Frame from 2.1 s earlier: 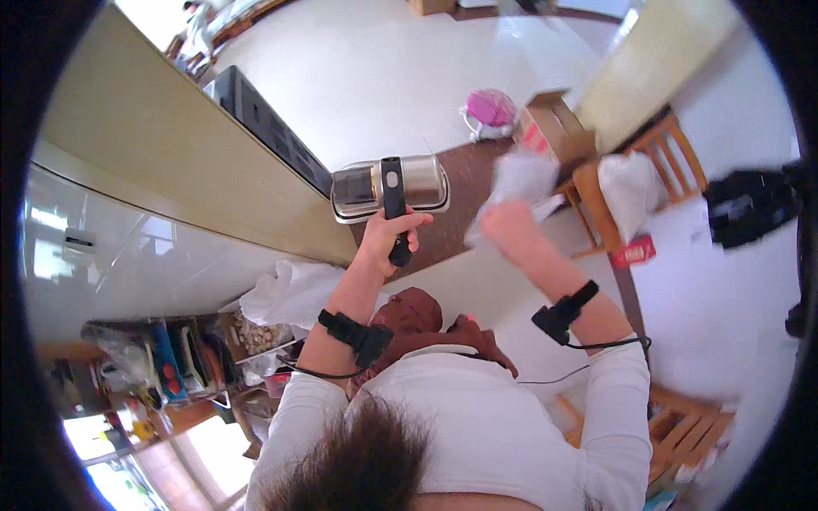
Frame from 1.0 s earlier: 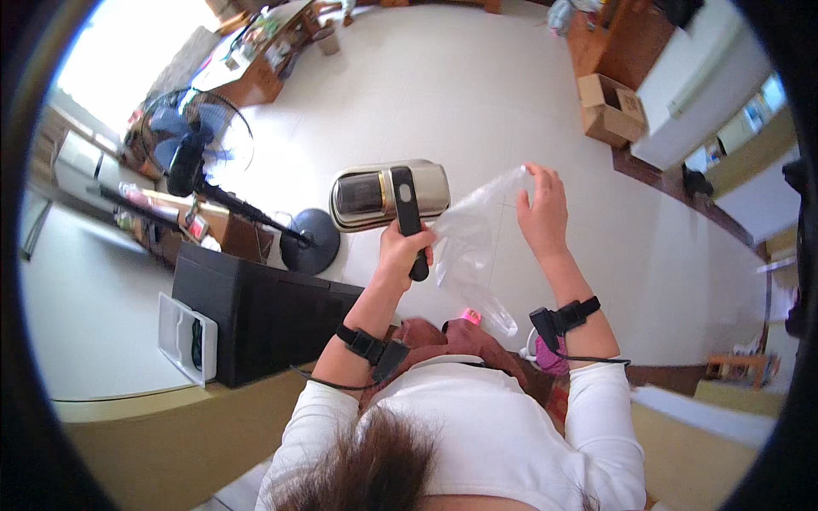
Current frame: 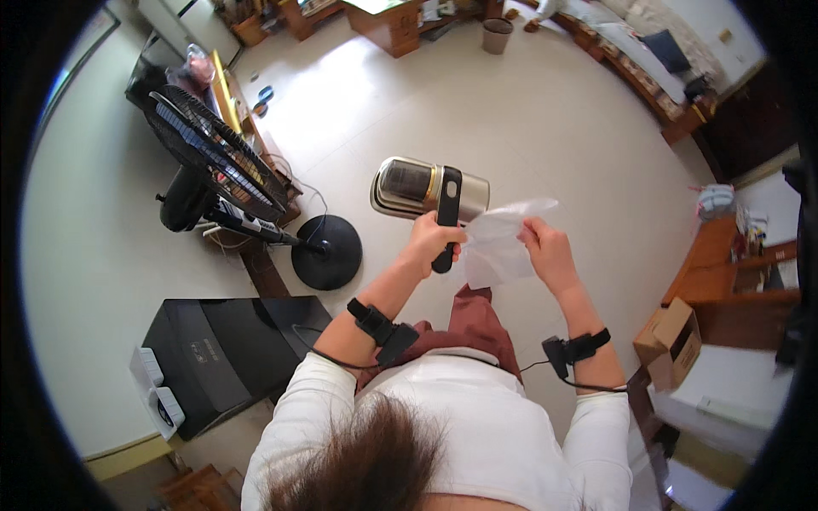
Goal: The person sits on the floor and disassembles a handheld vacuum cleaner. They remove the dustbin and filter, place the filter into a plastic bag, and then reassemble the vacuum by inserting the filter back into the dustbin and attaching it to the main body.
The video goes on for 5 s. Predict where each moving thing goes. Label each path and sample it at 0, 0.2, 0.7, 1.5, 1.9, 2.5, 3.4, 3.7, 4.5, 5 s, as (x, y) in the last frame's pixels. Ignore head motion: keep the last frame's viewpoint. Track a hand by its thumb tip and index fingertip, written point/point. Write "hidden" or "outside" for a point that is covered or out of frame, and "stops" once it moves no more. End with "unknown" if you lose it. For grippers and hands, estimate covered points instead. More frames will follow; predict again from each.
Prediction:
silver handheld vacuum cleaner with black handle: (440, 192) (423, 149) (357, 120) (322, 82) (324, 112) (331, 147) (331, 152) (330, 133) stops
translucent plastic bag: (498, 243) (480, 201) (428, 119) (370, 56) (376, 83) (354, 118) (349, 130) stops
gray cylindrical dustbin with gold rim: (406, 180) (392, 145) (332, 130) (308, 89) (314, 119) (323, 152) (320, 159) (321, 149) stops
left hand: (465, 232)/(456, 225) (446, 186)/(438, 182) (383, 142)/(376, 141) (335, 94)/(333, 97) (340, 119)/(338, 122) (345, 157)/(343, 158) (334, 166)/(325, 169) (340, 133)/(341, 136) (336, 149)/(337, 150) (328, 166)/(324, 170)
right hand: (525, 230)/(523, 228) (503, 188)/(501, 197) (450, 101)/(456, 105) (386, 41)/(390, 44) (376, 72)/(380, 71) (354, 109)/(357, 112) (346, 130)/(351, 131) (339, 132)/(346, 131) (362, 111)/(365, 108) (360, 116)/(359, 115)

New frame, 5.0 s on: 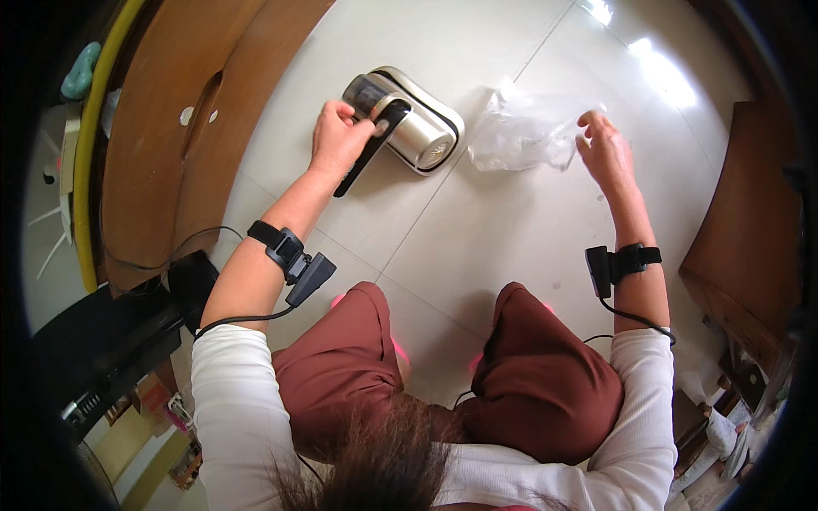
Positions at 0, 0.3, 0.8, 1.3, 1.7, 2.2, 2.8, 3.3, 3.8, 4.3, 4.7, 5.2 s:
silver handheld vacuum cleaner with black handle: (404, 121) (393, 123) (418, 130) (408, 114) (393, 120) (383, 126) stops
translucent plastic bag: (527, 130) (506, 118) (530, 116) (530, 116) (530, 116) (530, 116) (530, 116) (540, 107) (564, 137) (618, 153) stops
gray cylindrical dustbin with gold rim: (364, 96) (361, 99) (381, 137) (364, 131) (347, 138) (311, 148) (343, 124) (514, 174) (517, 172) (532, 163) stops
black cylindrical vacuum filter: hidden hidden hidden hidden hidden (330, 139) (357, 117) (517, 174) (515, 169) (536, 161) (536, 155) (522, 159)
left hand: (364, 125)/(353, 117) (381, 174)/(368, 167) (395, 170)/(405, 160) (373, 154)/(367, 109) (359, 159)/(347, 115) (331, 162)/(312, 121) (366, 145)/(339, 98) (496, 195)/(521, 148) (492, 198)/(515, 145) (510, 181)/(521, 132) (510, 180)/(522, 131) (527, 191)/(520, 144)
right hand: (584, 136)/(586, 130) (547, 109)/(548, 98) (434, 174)/(441, 167) (433, 165)/(438, 155) (420, 163)/(426, 155) (406, 162)/(413, 152) (393, 151)/(404, 145) (572, 118)/(563, 122) (602, 146)/(590, 149) (544, 178)/(553, 160) (533, 180)/(535, 163) (511, 191)/(520, 169)

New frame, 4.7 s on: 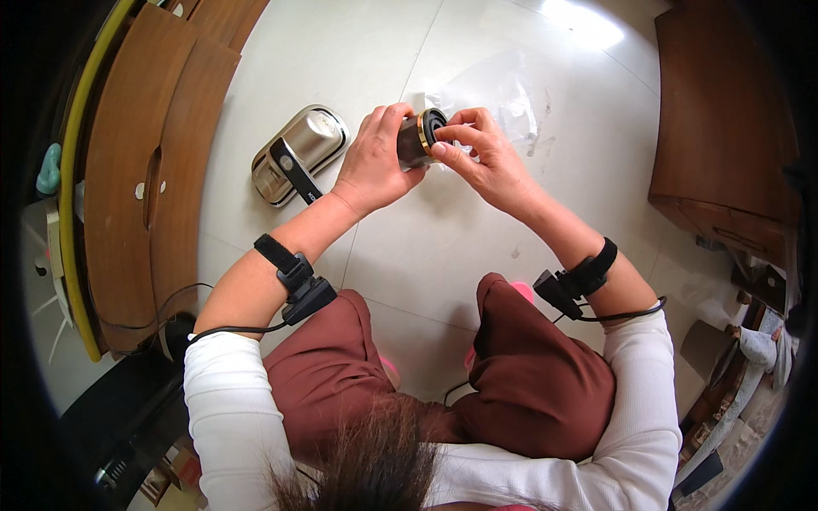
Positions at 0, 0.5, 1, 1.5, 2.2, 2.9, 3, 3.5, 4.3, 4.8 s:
translucent plastic bag: (492, 92) (492, 92) (492, 92) (492, 92) (492, 92) (492, 92) (492, 92) (492, 92) (499, 95) (538, 102)
gray cylindrical dustbin with gold rim: (415, 138) (410, 142) (399, 140) (406, 141) (453, 126) (443, 128) (439, 130) (390, 147) (383, 159) (383, 159)
black cylindrical vacuum filter: (433, 132) (421, 140) (426, 130) (440, 117) (553, 66) (558, 74) (559, 75) (569, 85) (573, 91) (552, 58)
left hand: (421, 164)/(412, 114) (437, 168)/(417, 127) (421, 166)/(405, 114) (425, 171)/(413, 114) (461, 162)/(451, 109) (440, 152)/(442, 103) (436, 154)/(435, 106) (379, 166)/(385, 129) (527, 163)/(524, 127) (468, 119)/(486, 106)
right hand: (432, 155)/(436, 140) (415, 173)/(423, 150) (428, 160)/(437, 134) (459, 131)/(457, 125) (572, 81)/(560, 76) (572, 89)/(565, 82) (573, 90)/(567, 83) (578, 98)/(577, 94) (589, 102)/(580, 96) (578, 81)/(558, 66)

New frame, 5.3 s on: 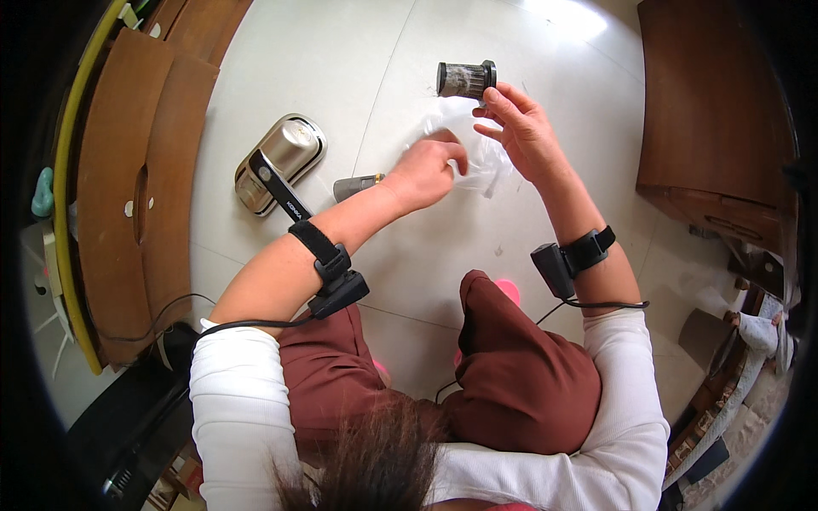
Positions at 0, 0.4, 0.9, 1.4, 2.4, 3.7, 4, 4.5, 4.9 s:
translucent plastic bag: (467, 143) (474, 126) (489, 102) (456, 126) (443, 124) (457, 131) (445, 135) (448, 144) (450, 129)
black cylindrical vacuum filter: (467, 80) (487, 98) (508, 114) (477, 120) (467, 120) (485, 111) (458, 117) (467, 139) (475, 120)
left hand: (441, 174)/(461, 178) (423, 127)/(447, 121) (439, 126)/(445, 97) (429, 122)/(440, 107) (439, 134)/(420, 151) (438, 152)/(441, 152) (471, 155)/(471, 160) (468, 179)/(466, 173) (477, 169)/(472, 155)
right hand: (488, 91)/(474, 86) (510, 109)/(495, 103) (505, 134)/(512, 121) (491, 145)/(486, 129) (464, 138)/(466, 131) (479, 124)/(486, 116) (457, 140)/(465, 125) (470, 164)/(477, 147) (472, 152)/(480, 135)

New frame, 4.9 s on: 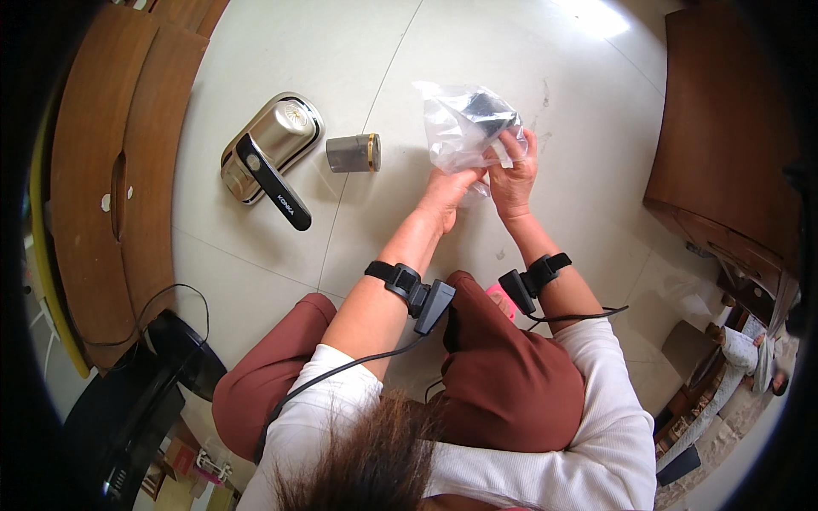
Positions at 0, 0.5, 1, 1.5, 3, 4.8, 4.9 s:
translucent plastic bag: (469, 129) (467, 129) (463, 120) (463, 124) (449, 141) (453, 139) (455, 138)
black cylindrical vacuum filter: (488, 114) (480, 116) (481, 109) (479, 118) (458, 135) (471, 131) (474, 129)
left hand: (486, 167)/(481, 151) (482, 165)/(482, 170) (478, 154)/(477, 170) (472, 157)/(482, 163) (470, 170)/(472, 168) (464, 150)/(479, 158) (464, 151)/(479, 158)
right hand: (481, 148)/(492, 131) (483, 146)/(491, 129) (482, 140)/(490, 125) (487, 142)/(490, 128) (471, 159)/(470, 146) (467, 161)/(489, 134) (470, 158)/(492, 131)

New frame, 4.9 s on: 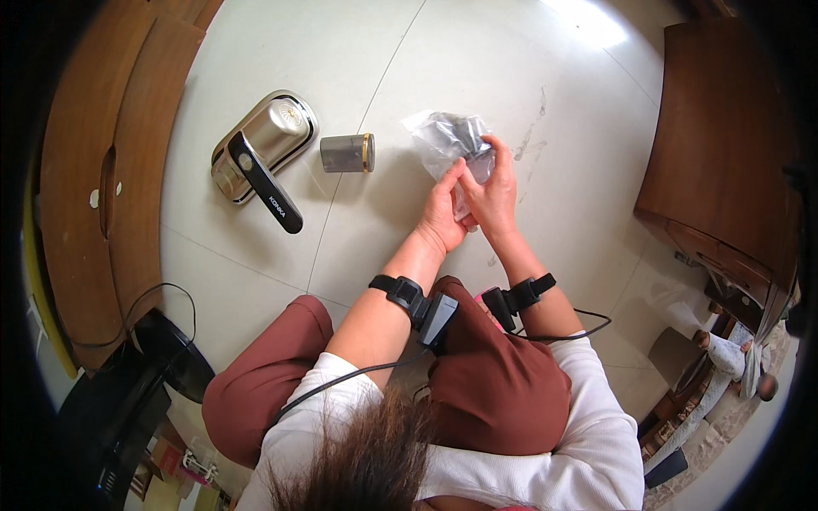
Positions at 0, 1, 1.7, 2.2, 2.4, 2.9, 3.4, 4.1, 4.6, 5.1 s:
translucent plastic bag: (449, 144) (471, 139) (454, 149) (477, 137) (472, 141) (488, 142) (499, 141) (474, 155) (465, 155) (483, 140)
black cylindrical vacuum filter: (468, 137) (487, 129) (470, 144) (494, 132) (488, 132) (505, 133) (509, 129) (485, 146) (480, 157) (496, 136)
left hand: (457, 158)/(471, 165) (481, 179)/(488, 180) (466, 172)/(479, 171) (484, 172)/(506, 171) (497, 188)/(502, 188) (398, 158)/(398, 156) (381, 202)/(386, 199) (381, 213)/(390, 207) stops
right hand: (462, 165)/(486, 139) (474, 147)/(494, 134) (462, 159)/(484, 140) (485, 145)/(504, 132) (487, 141)/(507, 131) (499, 143)/(523, 128) (505, 145)/(527, 132) (487, 155)/(524, 130) (467, 170)/(499, 147) (479, 152)/(508, 134)

